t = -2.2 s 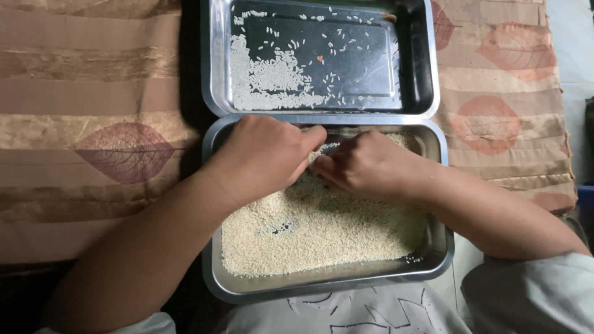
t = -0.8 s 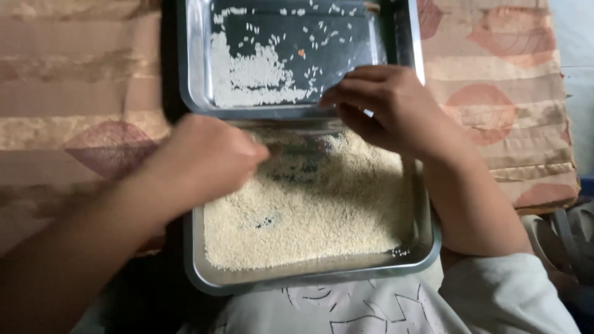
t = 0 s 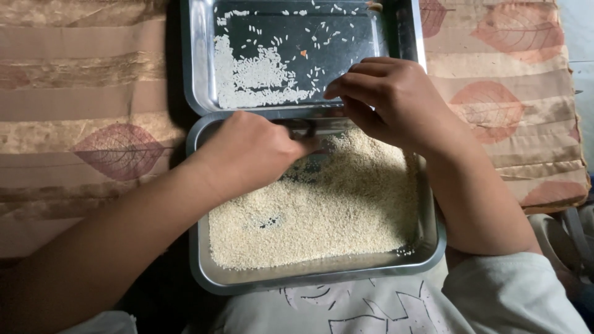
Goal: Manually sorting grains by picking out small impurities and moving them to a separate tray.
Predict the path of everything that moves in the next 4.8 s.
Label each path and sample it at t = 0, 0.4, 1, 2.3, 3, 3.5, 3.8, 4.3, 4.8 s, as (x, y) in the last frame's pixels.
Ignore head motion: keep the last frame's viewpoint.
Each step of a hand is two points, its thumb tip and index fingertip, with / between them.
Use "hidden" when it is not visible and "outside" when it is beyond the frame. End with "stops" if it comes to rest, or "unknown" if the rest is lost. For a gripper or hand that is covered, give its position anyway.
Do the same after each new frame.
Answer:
pile of small beige grains: (314, 210) (315, 210) (314, 209) (319, 194) (321, 204) (317, 199) (320, 197) (317, 200) (316, 202)
left hand: (291, 146)/(322, 138) (291, 143)/(321, 140) (295, 145)/(287, 153) (282, 73)/(270, 71) (324, 213)/(314, 189) (274, 240)/(291, 184) (306, 257)/(319, 196) (311, 228)/(318, 159) (310, 229)/(322, 160)
right hand: (338, 94)/(327, 95) (340, 92)/(328, 93) (337, 92)/(328, 93) (341, 89)/(338, 91) (354, 73)/(334, 71) (357, 71)/(338, 71) (371, 52)/(354, 58) (372, 54)/(353, 60) (366, 60)/(348, 64)

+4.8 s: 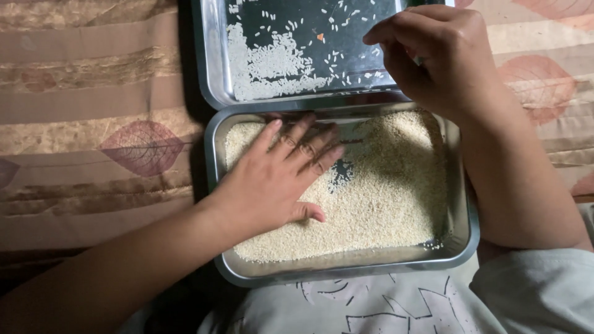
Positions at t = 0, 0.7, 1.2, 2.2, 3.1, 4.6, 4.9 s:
left hand: (330, 220)/(342, 148) (335, 222)/(347, 165) (323, 149)/(327, 173) (337, 162)/(336, 175) (287, 55)/(311, 66) (301, 137)/(307, 154) (300, 134)/(311, 153)

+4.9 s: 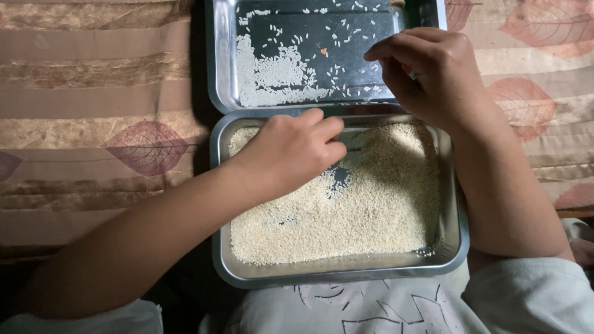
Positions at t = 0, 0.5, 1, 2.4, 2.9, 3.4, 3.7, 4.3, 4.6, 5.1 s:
left hand: (302, 143)/(312, 160) (317, 125)/(323, 140) (332, 160)/(327, 148) (329, 172)/(324, 147) (320, 159)/(315, 161) (308, 149)/(315, 168) (303, 83)/(310, 81) (324, 195)/(366, 175) (304, 190)/(340, 162) (307, 196)/(339, 166)
right hand: (388, 54)/(368, 58) (387, 52)/(369, 56) (386, 55)/(367, 60) (389, 57)/(369, 59) (389, 57)/(367, 58) (389, 56)/(368, 59) (385, 52)/(366, 58) (385, 52)/(371, 58) (385, 56)/(366, 60) (378, 64)/(361, 74)

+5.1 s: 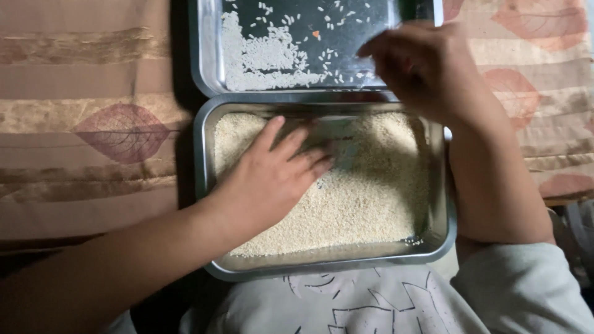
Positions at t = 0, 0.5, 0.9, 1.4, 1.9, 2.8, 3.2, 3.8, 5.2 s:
left hand: (300, 187)/(333, 157) (281, 189)/(320, 172) (290, 156)/(314, 143) (309, 153)/(318, 155) (302, 155)/(320, 155) (330, 137)/(322, 151) (318, 124)/(314, 136) (317, 154)/(312, 153) (314, 74)/(326, 49)
right hand: (376, 50)/(359, 60) (385, 171)/(345, 160) (344, 150)/(335, 148) (358, 155)/(338, 157) (358, 151)/(351, 145) (349, 164)/(355, 157) (371, 142)/(373, 143) (419, 49)/(406, 31) (410, 60)/(393, 57)

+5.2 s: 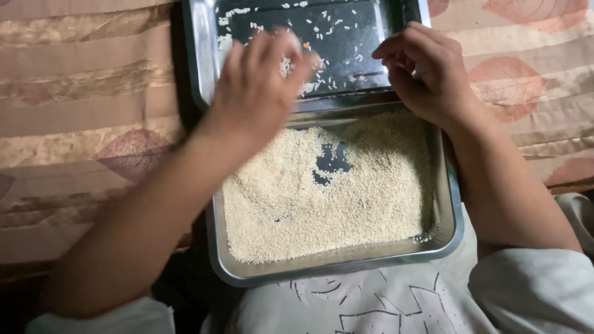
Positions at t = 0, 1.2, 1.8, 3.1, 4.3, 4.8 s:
left hand: (303, 83)/(312, 58) (309, 158)/(314, 164) (303, 151)/(309, 162) (306, 76)/(301, 65) (330, 158)/(325, 160) (323, 150)/(320, 167)

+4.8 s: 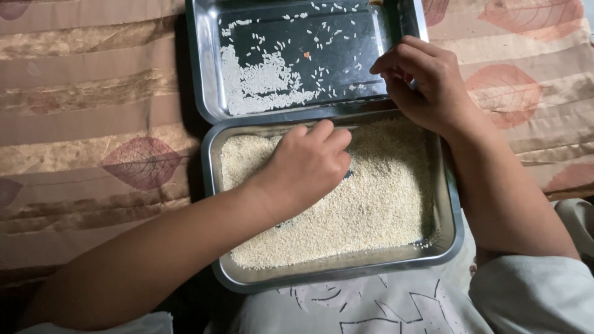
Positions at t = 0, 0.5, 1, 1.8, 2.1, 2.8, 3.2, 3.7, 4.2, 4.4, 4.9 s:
left hand: (325, 157)/(321, 174) (292, 52)/(272, 50) (311, 144)/(311, 146) (297, 160)/(301, 173) (294, 151)/(309, 163) (292, 149)/(312, 154) (292, 150)/(297, 156) (300, 157)/(308, 167) (298, 161)/(312, 156) (296, 174)/(301, 171) (300, 153)/(316, 145)
right hand: (393, 69)/(376, 73) (389, 68)/(374, 73) (340, 153)/(324, 160) (345, 158)/(325, 158) (345, 150)/(322, 151) (346, 157)/(331, 157) (347, 151)/(319, 155) (342, 154)/(322, 151) (332, 154)/(325, 141) (346, 102)/(345, 87) (340, 167)/(329, 171)

